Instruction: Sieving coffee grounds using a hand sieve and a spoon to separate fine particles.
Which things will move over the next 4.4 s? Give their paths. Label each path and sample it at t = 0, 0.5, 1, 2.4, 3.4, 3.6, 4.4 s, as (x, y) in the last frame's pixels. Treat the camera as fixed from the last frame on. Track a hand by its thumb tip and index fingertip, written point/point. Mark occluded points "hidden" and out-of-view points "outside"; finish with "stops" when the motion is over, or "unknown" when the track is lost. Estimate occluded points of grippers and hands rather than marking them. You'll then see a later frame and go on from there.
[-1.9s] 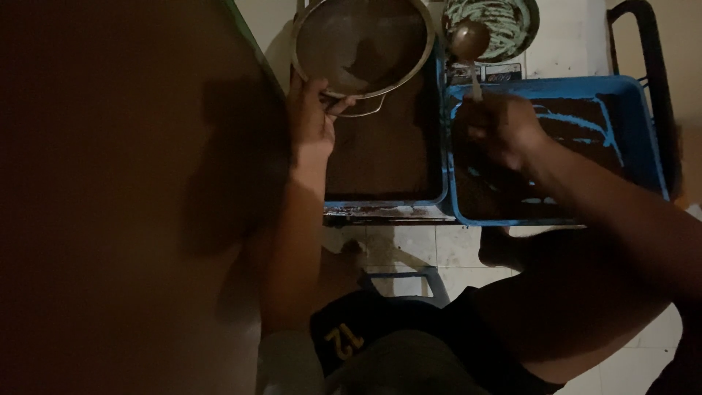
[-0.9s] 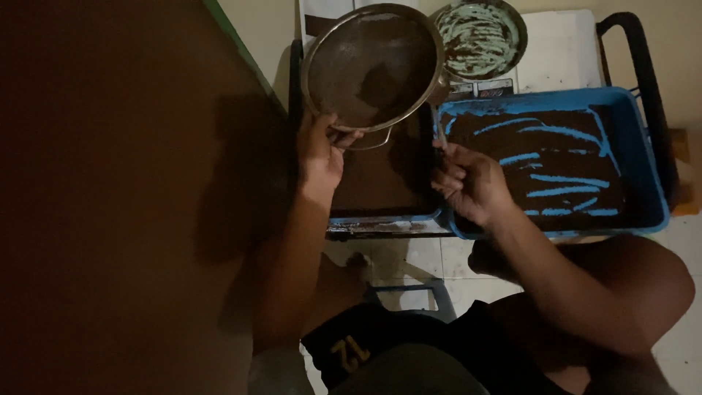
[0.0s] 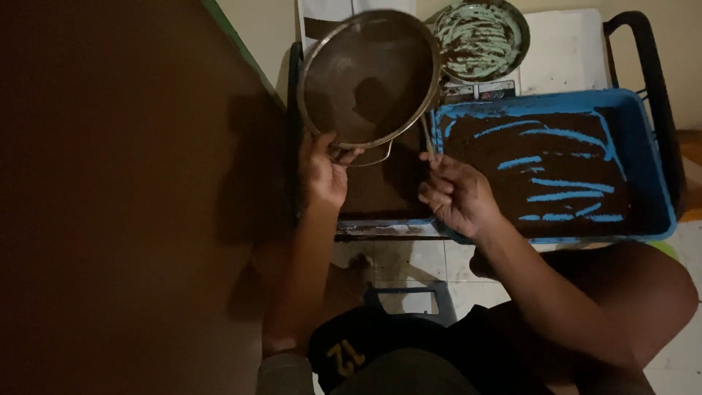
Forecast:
round metal mesh sieve: (369, 78) (358, 97) (360, 117) (376, 127) (372, 124) (371, 129) (375, 118)
metal spoon: (427, 132) (457, 75) (419, 107) (426, 100) (425, 119) (423, 121) (446, 112)
left hand: (333, 129)/(327, 130) (327, 140)/(314, 121) (326, 156)/(316, 140) (335, 166)/(322, 146) (331, 165)/(321, 148) (331, 167)/(322, 150) (330, 159)/(323, 144)
right hand: (438, 166)/(425, 151) (482, 125)/(474, 113) (456, 118)/(446, 110) (458, 118)/(451, 106) (461, 139)/(454, 132) (462, 139)/(454, 129) (474, 139)/(474, 150)

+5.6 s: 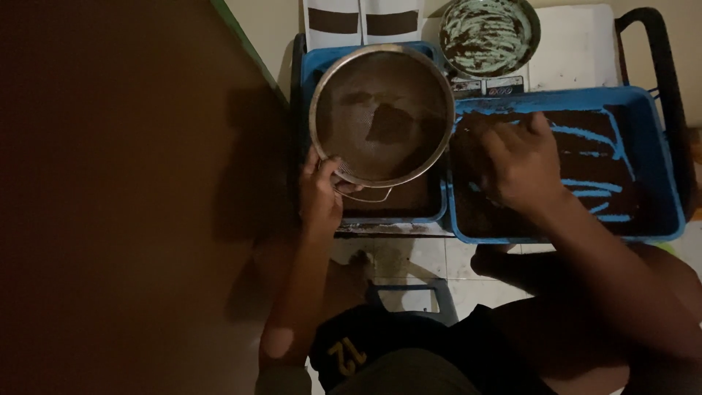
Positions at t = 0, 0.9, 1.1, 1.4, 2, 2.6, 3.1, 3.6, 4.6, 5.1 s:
round metal mesh sieve: (382, 115) (381, 116) (382, 107) (375, 91) (378, 97) (382, 105) (383, 104) (385, 107) (395, 109) (393, 109)
metal spoon: (437, 116) (496, 73) (511, 90) (457, 117) (532, 74) (460, 95) (459, 92) (451, 114) (465, 79) (455, 105)
left hand: (336, 158)/(328, 139) (335, 164)/(329, 135) (336, 161)/(329, 133) (338, 146)/(329, 135) (341, 141)/(332, 126) (340, 144)/(330, 126) (336, 146)/(330, 132) (339, 148)/(332, 137) (344, 155)/(338, 133) (351, 152)/(341, 136)
right hand: (484, 153)/(480, 142) (531, 115)/(521, 95) (530, 112)/(514, 108) (484, 143)/(484, 144) (521, 124)/(509, 108) (491, 139)/(483, 107) (500, 150)/(489, 113) (490, 150)/(480, 134) (489, 124)/(492, 82) (505, 119)/(482, 106)

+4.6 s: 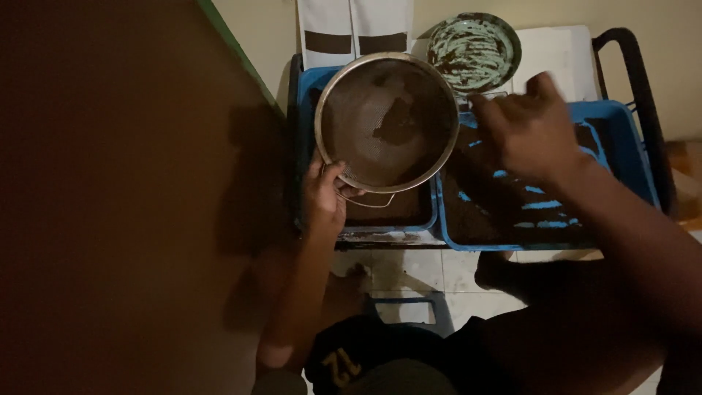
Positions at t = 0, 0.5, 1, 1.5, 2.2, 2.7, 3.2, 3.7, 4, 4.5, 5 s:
round metal mesh sieve: (386, 122) (384, 121) (384, 117) (384, 120) (389, 118) (396, 113) (388, 102) (389, 109) (387, 112) (403, 122) (398, 125)
metal spoon: (450, 93) (440, 116) (449, 125) (438, 104) (449, 108) (455, 104) (449, 112) (445, 115) (446, 108) (434, 118) (427, 149)
left hand: (338, 165)/(333, 145) (345, 163)/(335, 148) (348, 172)/(333, 143) (348, 173)/(333, 144) (351, 170)/(335, 143) (356, 165)/(339, 137) (350, 162)/(327, 144) (350, 162)/(333, 143) (351, 162)/(336, 145) (364, 166)/(347, 146) (361, 164)/(345, 144)
right hand: (473, 135)/(474, 95) (487, 128)/(466, 117) (488, 142)/(481, 123) (476, 125)/(473, 105) (491, 134)/(474, 105) (483, 132)/(490, 110) (498, 129)/(497, 127) (494, 117)/(482, 114) (474, 128)/(471, 118) (451, 133)/(439, 128) (448, 171)/(447, 167)

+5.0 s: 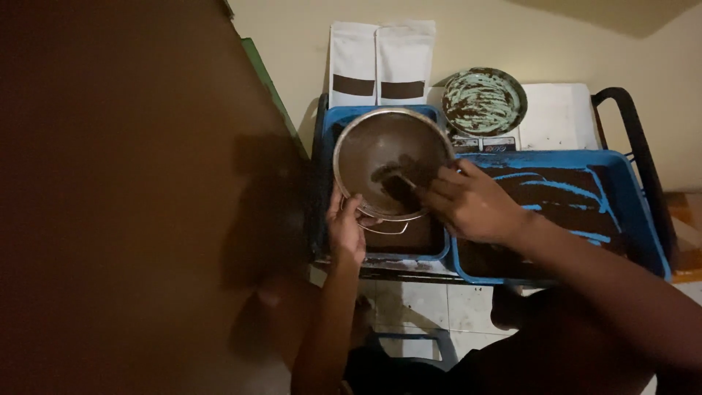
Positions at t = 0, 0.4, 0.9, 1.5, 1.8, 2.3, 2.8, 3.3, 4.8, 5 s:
round metal mesh sieve: (393, 163) (385, 156) (389, 158) (383, 151) (392, 158) (388, 159) (389, 156) (393, 160) stops
metal spoon: (412, 184) (421, 187) (424, 156) (443, 160) (435, 143) (426, 172) (425, 190) (432, 186) (441, 152) (433, 171)
left hand: (357, 197)/(343, 178) (348, 191)/(334, 176) (349, 192)/(334, 174) (342, 197)/(333, 173) (348, 200)/(342, 178) stops
right hand: (431, 205)/(431, 202) (451, 197)/(444, 195) (464, 172)/(436, 168) (478, 173)/(466, 164) (466, 170)/(440, 143) (444, 172)/(437, 175) (445, 191)/(438, 195) (454, 188)/(446, 193) (467, 165)/(449, 159) (457, 180)/(443, 176)

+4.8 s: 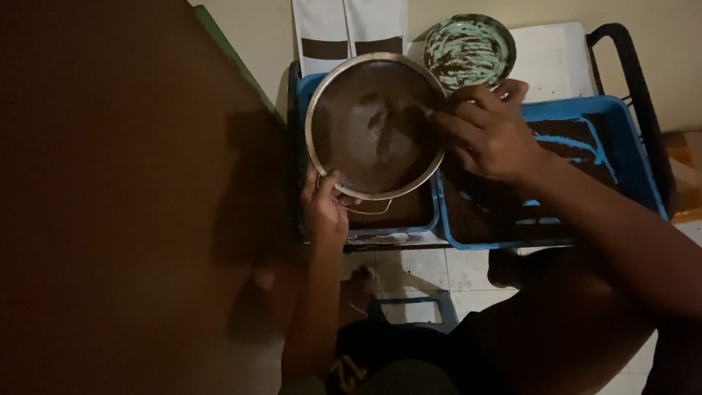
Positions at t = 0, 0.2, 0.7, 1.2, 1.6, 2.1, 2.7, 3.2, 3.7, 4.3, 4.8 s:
round metal mesh sieve: (377, 125) (378, 126) (370, 125) (371, 130) (371, 132) (372, 131) (369, 130) (366, 124) (405, 110) (617, 113) (569, 86)
metal spoon: (423, 110) (416, 132) (413, 113) (403, 124) (414, 136) (408, 115) (404, 130) (412, 136) hidden hidden hidden
left hand: (333, 171)/(317, 152) (333, 169)/(317, 149) (325, 166)/(309, 148) (328, 167)/(313, 149) (333, 166)/(321, 150) (334, 166)/(322, 148) (329, 167)/(313, 147) (327, 168)/(304, 148) (363, 164)/(342, 130) (550, 128)/(612, 129) (494, 105)/(501, 68)
right hand: (452, 122)/(432, 117) (443, 140)/(427, 137) (449, 129)/(428, 126) (437, 131)/(416, 127) (424, 149)/(424, 149) (433, 126)/(420, 128) (438, 146)/(415, 142) (446, 159)/(423, 154) (636, 113)/(636, 87) outside outside

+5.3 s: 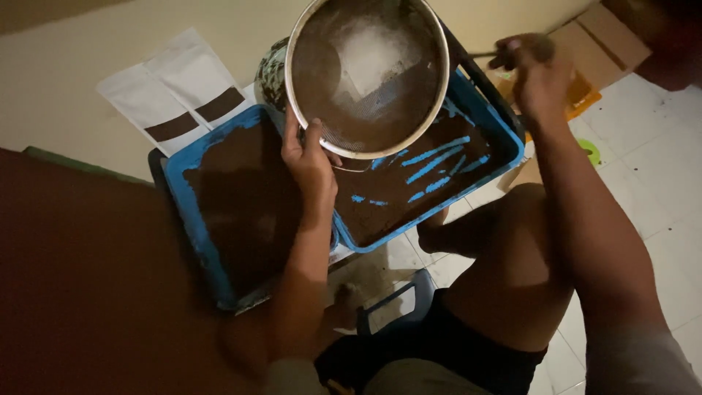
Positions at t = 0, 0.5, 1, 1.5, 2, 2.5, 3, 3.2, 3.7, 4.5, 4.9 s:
round metal mesh sieve: (367, 72) (382, 77) (411, 102) (383, 92) (369, 81) (250, 206) (257, 215) (264, 217) (258, 221) (255, 233) (256, 232)
metal spoon: (483, 55) (460, 73) (476, 64) (460, 66) (448, 61) (413, 117) (419, 99) (409, 111) (354, 149) (374, 186) (392, 194)
left hand: (316, 125)/(296, 99) (330, 123)/(314, 94) (343, 128)/(342, 99) (324, 119)/(314, 101) (319, 124)/(297, 110) (282, 261)/(250, 261) (294, 275)/(258, 273) (296, 275)/(259, 273) (289, 284)/(250, 282) (274, 292)/(243, 293) (274, 291)/(241, 288)
right hand: (516, 42)/(500, 44) (486, 59)/(468, 66) (495, 54)/(479, 60) (488, 50)/(466, 53) (470, 46)/(456, 56) (429, 78)/(434, 100) (413, 83)/(422, 81) (401, 102)/(412, 99) (360, 145)/(359, 146) (389, 187)/(382, 190) (423, 186)/(407, 185)

